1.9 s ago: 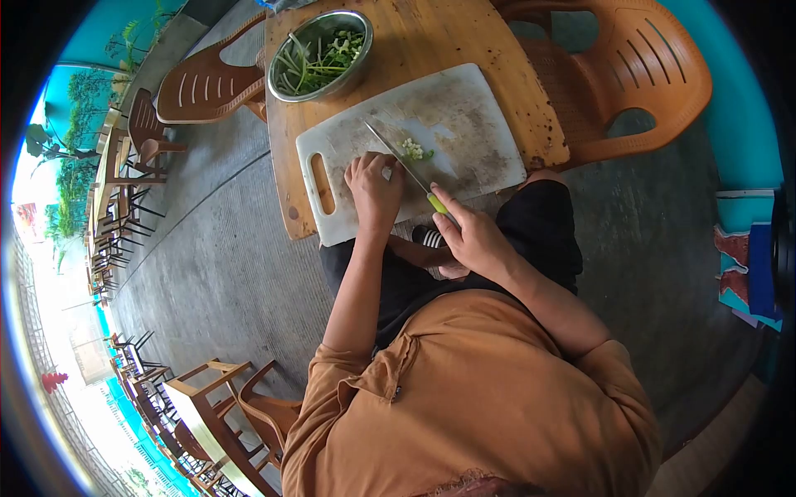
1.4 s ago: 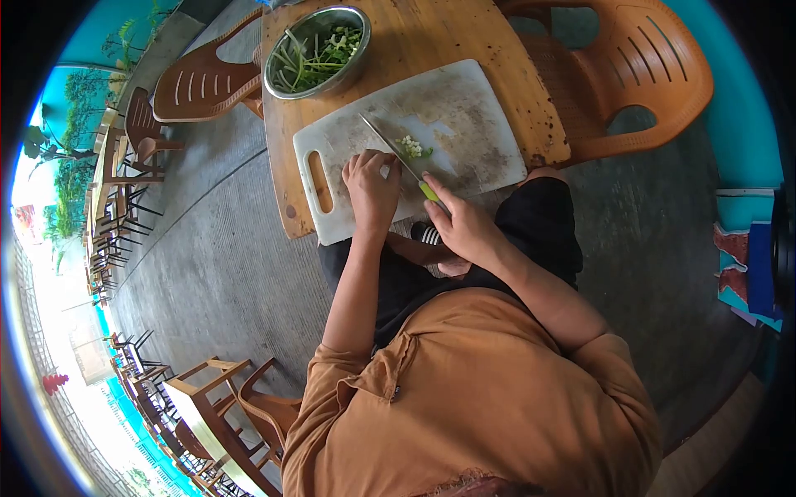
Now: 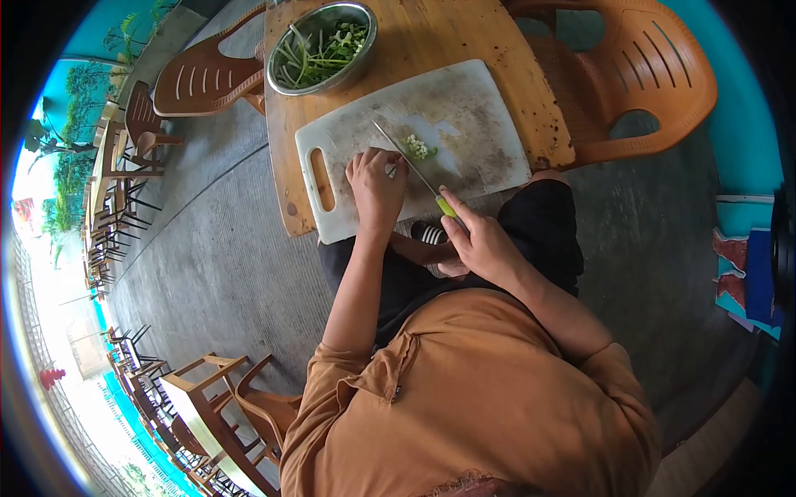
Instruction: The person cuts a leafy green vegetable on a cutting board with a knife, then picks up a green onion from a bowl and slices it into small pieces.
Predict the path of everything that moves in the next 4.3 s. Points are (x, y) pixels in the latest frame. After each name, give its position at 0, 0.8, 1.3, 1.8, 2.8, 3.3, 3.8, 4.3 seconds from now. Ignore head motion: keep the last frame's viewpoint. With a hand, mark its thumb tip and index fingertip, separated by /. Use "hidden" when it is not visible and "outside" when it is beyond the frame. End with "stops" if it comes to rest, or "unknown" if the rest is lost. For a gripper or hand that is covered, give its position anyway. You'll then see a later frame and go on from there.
right hand: (444, 218)/(443, 188) (435, 215)/(435, 179) (434, 211)/(434, 176) (440, 214)/(438, 184) (433, 209)/(432, 174) (440, 212)/(440, 181) stops

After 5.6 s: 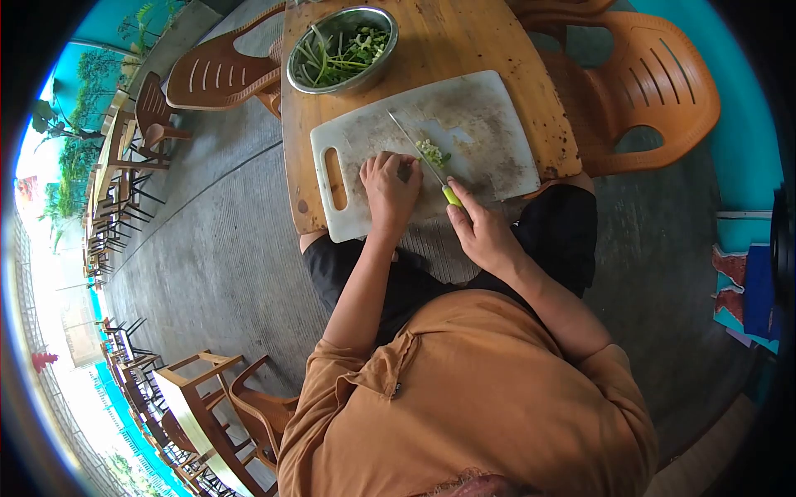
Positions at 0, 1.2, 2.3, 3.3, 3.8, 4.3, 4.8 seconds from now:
right hand: (449, 206)/(451, 176) (444, 212)/(447, 185) (460, 214)/(461, 194) (438, 210)/(444, 188) (444, 211)/(451, 185) (455, 204)/(453, 192) (449, 214)/(451, 196)

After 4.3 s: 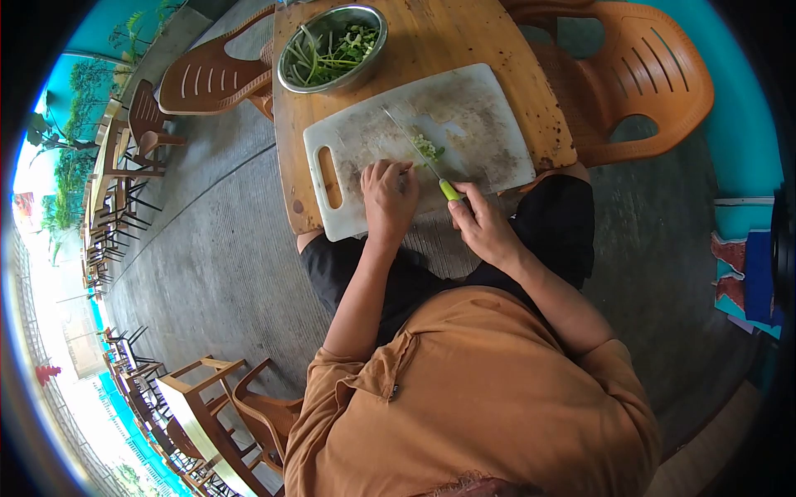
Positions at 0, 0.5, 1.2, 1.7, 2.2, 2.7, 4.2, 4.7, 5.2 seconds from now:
knife with green handle: (424, 158) (415, 164) (410, 167) (412, 165) (418, 161) (410, 158) (406, 163) (414, 158) (408, 157)
right hand: (451, 198)/(448, 185) (444, 208)/(447, 189) (440, 211)/(443, 187) (441, 211)/(445, 186) (442, 197)/(447, 180) (436, 192)/(440, 178) stops

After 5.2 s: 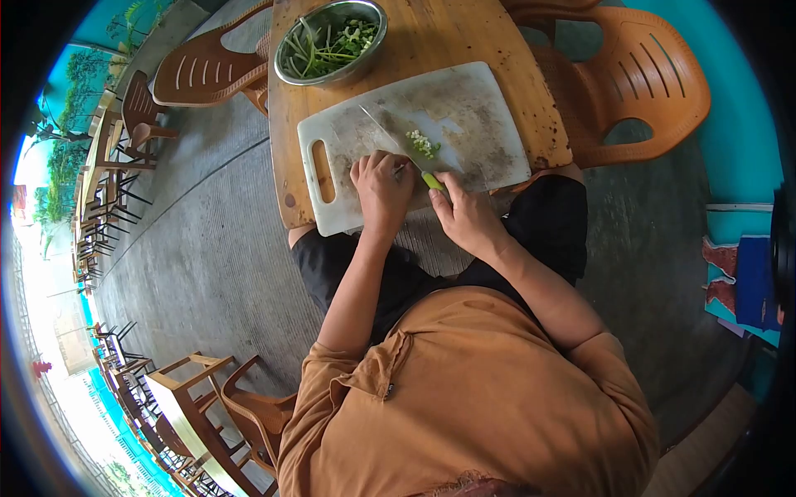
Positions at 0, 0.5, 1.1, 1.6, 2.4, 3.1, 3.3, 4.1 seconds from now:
knife with green handle: (404, 152) (405, 157) (418, 160) (417, 156) (402, 154) (400, 154) (415, 151) (401, 151)
right hand: (432, 188)/(436, 173) (432, 198)/(440, 181) (444, 201)/(451, 184) (444, 196)/(450, 181) (428, 193)/(436, 177) (429, 195)/(436, 174) (441, 190)/(448, 172) (427, 189)/(434, 171)

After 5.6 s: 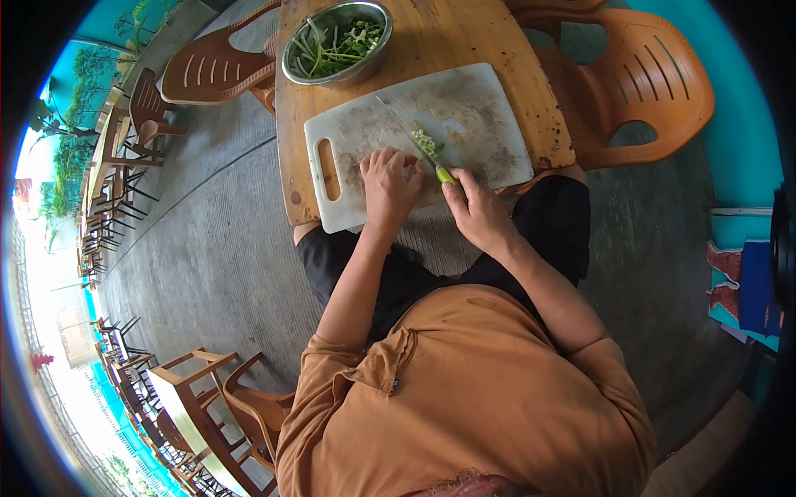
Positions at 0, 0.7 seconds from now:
right hand: (444, 183)/(448, 172) (431, 173)/(437, 164)

